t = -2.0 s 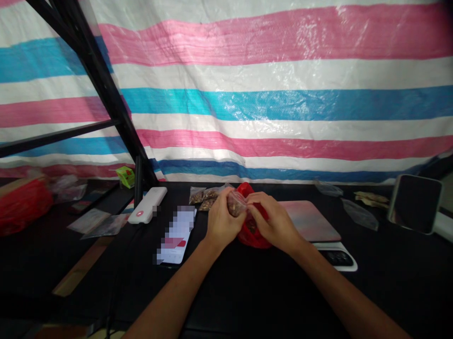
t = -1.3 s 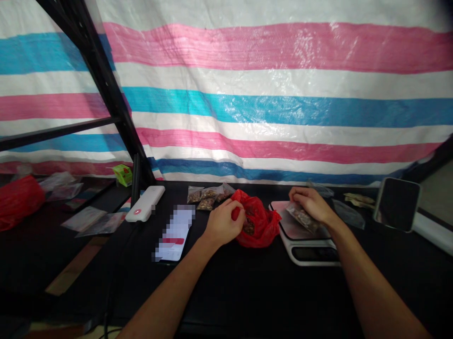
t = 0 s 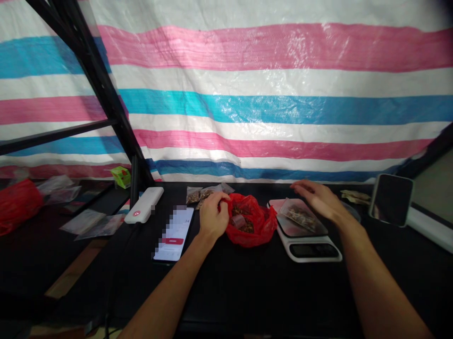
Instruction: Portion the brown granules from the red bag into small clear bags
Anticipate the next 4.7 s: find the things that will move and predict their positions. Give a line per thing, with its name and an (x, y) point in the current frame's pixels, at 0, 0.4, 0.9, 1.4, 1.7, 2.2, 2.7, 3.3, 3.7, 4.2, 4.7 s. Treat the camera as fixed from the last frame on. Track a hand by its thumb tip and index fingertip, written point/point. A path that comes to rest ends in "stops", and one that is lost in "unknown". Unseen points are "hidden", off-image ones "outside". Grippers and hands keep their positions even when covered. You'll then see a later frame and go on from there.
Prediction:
small clear zip bag of granules: (299, 218) (294, 212) (272, 199) (255, 207) (257, 205) (257, 200) (298, 204) (303, 215) (303, 215) (303, 215) (298, 212)
right hand: (297, 188)/(293, 188) (293, 221)/(289, 203) (271, 203)/(264, 191) (255, 211)/(241, 200) (255, 207)/(242, 198) (255, 204)/(247, 189) (287, 206)/(279, 198) (316, 201)/(302, 192) (313, 204)/(299, 193) (311, 205)/(295, 190) (304, 215)/(288, 189)

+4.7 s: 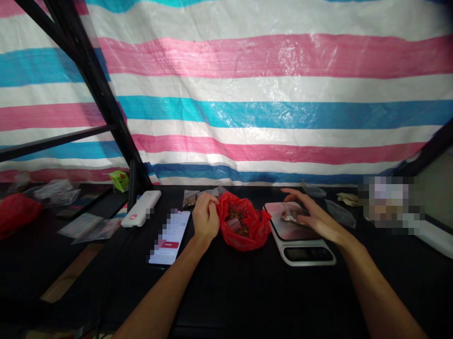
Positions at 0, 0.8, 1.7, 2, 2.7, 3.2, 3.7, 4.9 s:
small clear zip bag of granules: (292, 215) (238, 202) (228, 210) (229, 210) (232, 211) (234, 206) (234, 210) (203, 195)
left hand: (210, 201)/(218, 207) (224, 197)/(233, 198) (231, 200)/(235, 199) (226, 194)/(234, 196) (232, 199)/(236, 199) (231, 199)/(233, 198) (232, 199)/(232, 199) (213, 196)/(213, 191)
right hand: (298, 218)/(283, 192) (238, 196)/(240, 191) (236, 196)/(239, 186) (236, 195)/(239, 184) (235, 198)/(239, 186) (238, 195)/(241, 185) (234, 199)/(236, 186) (272, 179)/(270, 176)

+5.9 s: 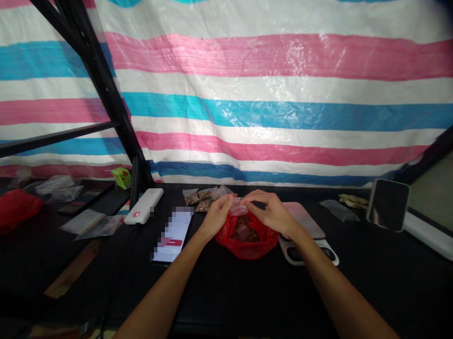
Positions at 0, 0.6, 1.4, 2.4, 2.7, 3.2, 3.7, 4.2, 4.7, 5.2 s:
small clear zip bag: (239, 206) (230, 202) (225, 199) (228, 205) (222, 198) (225, 201) (221, 201) (218, 199) (229, 208) (229, 209)
red plastic bag of granules: (246, 234) (246, 234) (246, 234) (245, 228) (245, 226) (246, 224) (246, 225) (245, 224) (247, 228) (247, 228)
small clear plastic scoop cup: (242, 232) (242, 232) (242, 232) (249, 212) (246, 215) (246, 210) (246, 208) (244, 207) (240, 202) (237, 204)
left hand: (233, 195)/(238, 197) (234, 197)/(230, 199) (226, 190)/(234, 195) (229, 215)/(229, 208) (222, 205)/(221, 201) (229, 214)/(229, 203) (226, 204)/(226, 201) (227, 201)/(227, 198) (234, 211)/(233, 201) (233, 209)/(234, 204)
right hand: (247, 202)/(242, 206) (236, 208)/(236, 196) (241, 207)/(238, 204) (254, 218)/(237, 208) (252, 219)/(235, 210) (248, 215)/(239, 206) (250, 214)/(242, 208) (246, 213)/(237, 203) (244, 206)/(236, 197) (243, 206)/(233, 202)

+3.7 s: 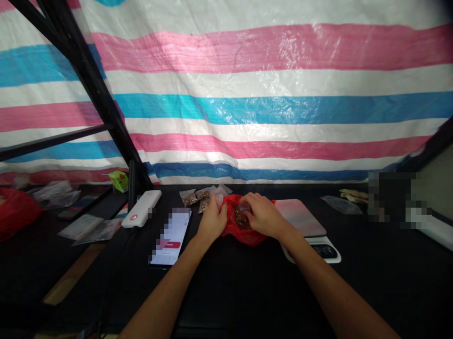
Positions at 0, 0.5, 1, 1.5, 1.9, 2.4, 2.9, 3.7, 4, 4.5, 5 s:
small clear zip bag: (219, 200) (216, 199) (227, 207) (227, 208) (227, 208) (226, 208) (226, 207) (214, 200) (219, 200) (208, 200) (215, 202)
small clear plastic scoop cup: (245, 206) (242, 205) (238, 200) (235, 203) (234, 205) (232, 202) (233, 203) (244, 215) (246, 211) (240, 214) (239, 210)
left hand: (225, 202)/(225, 199) (225, 200)/(225, 197) (233, 209)/(231, 200) (232, 207)/(233, 202) (233, 209)/(233, 204) (236, 209)/(234, 205) (236, 208)/(234, 204) (219, 196)/(217, 202) (231, 203)/(223, 200) (222, 206)/(219, 201) unknown
right hand: (250, 212)/(241, 206) (245, 211)/(236, 202) (242, 204)/(233, 195) (241, 204)/(230, 201) (240, 208)/(231, 205) (239, 208)/(231, 202) (236, 206)/(230, 200) (253, 216)/(239, 216) (254, 214)/(239, 210) (243, 218)/(234, 210) (240, 215)/(234, 206)

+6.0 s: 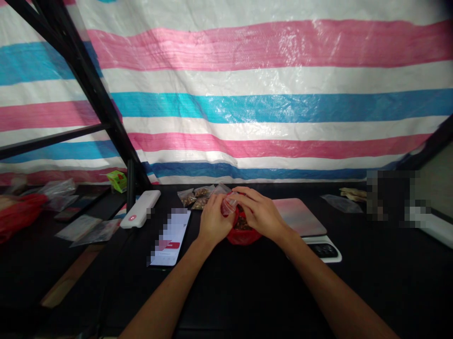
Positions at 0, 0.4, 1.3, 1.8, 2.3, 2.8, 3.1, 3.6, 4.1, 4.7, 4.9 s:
small clear zip bag: (226, 207) (224, 205) (230, 213) (217, 202) (226, 205) (225, 205) (222, 203) (228, 208) (229, 211) (230, 211) (226, 208)
red plastic bag of granules: (243, 225) (243, 225) (252, 214) (250, 214) (251, 213) (249, 214) (248, 215) (249, 216) (249, 221) stops
small clear plastic scoop cup: (232, 199) (240, 197) (257, 197) (251, 205) (250, 207) (247, 206) (248, 207) (248, 205) (237, 205) (236, 205) (238, 201)
left hand: (231, 207)/(231, 201) (230, 203)/(228, 204) (237, 211)/(232, 215) (228, 203)/(220, 202) (229, 213)/(228, 207) (230, 212)/(227, 206) (231, 209)/(227, 201) (234, 211)/(233, 208) (233, 211)/(232, 212) (240, 210)/(236, 206) (238, 207)/(233, 205)
right hand: (244, 205)/(226, 197) (248, 199)/(234, 191) (254, 192)/(260, 195) (249, 202)/(253, 203) (256, 216)/(250, 210) (252, 214)/(244, 208) (252, 215)/(243, 209) (248, 212)/(243, 204) (242, 211)/(232, 205) (242, 209)/(230, 206) (242, 205)/(234, 197)

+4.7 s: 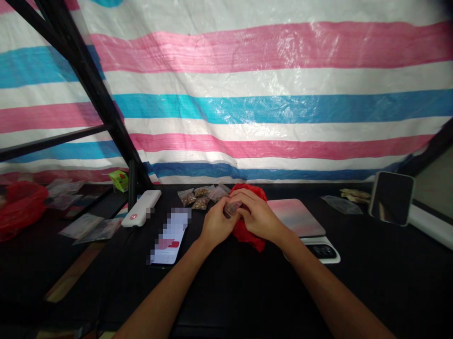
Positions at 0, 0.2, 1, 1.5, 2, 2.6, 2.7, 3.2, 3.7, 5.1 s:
small clear zip bag: (229, 211) (225, 208) (227, 204) (226, 205) (218, 201) (223, 205) (225, 206) (219, 202) (229, 207) (226, 208)
red plastic bag of granules: (248, 221) (248, 221) (248, 221) (247, 216) (244, 207) (244, 212) (245, 213) (241, 215) (244, 222) (244, 222)
small clear plastic scoop cup: (234, 205) (237, 201) (235, 197) (256, 197) (266, 203) (245, 205) (243, 206) (241, 205) (231, 201) (228, 203)
left hand: (239, 210)/(235, 206) (237, 207)/(232, 205) (240, 206)/(233, 195) (234, 206)/(230, 199) (218, 210)/(221, 202) (229, 215)/(226, 203) (229, 216)/(229, 205) (227, 208)/(225, 200) (235, 211)/(234, 200) (232, 207)/(229, 198)
right hand: (241, 209)/(228, 206) (241, 205)/(233, 197) (243, 200)/(232, 194) (255, 194)/(253, 194) (262, 204)/(260, 204) (248, 207)/(238, 201) (245, 209)/(237, 203) (244, 209)/(236, 203) (240, 204)/(224, 197) (237, 205)/(222, 197)

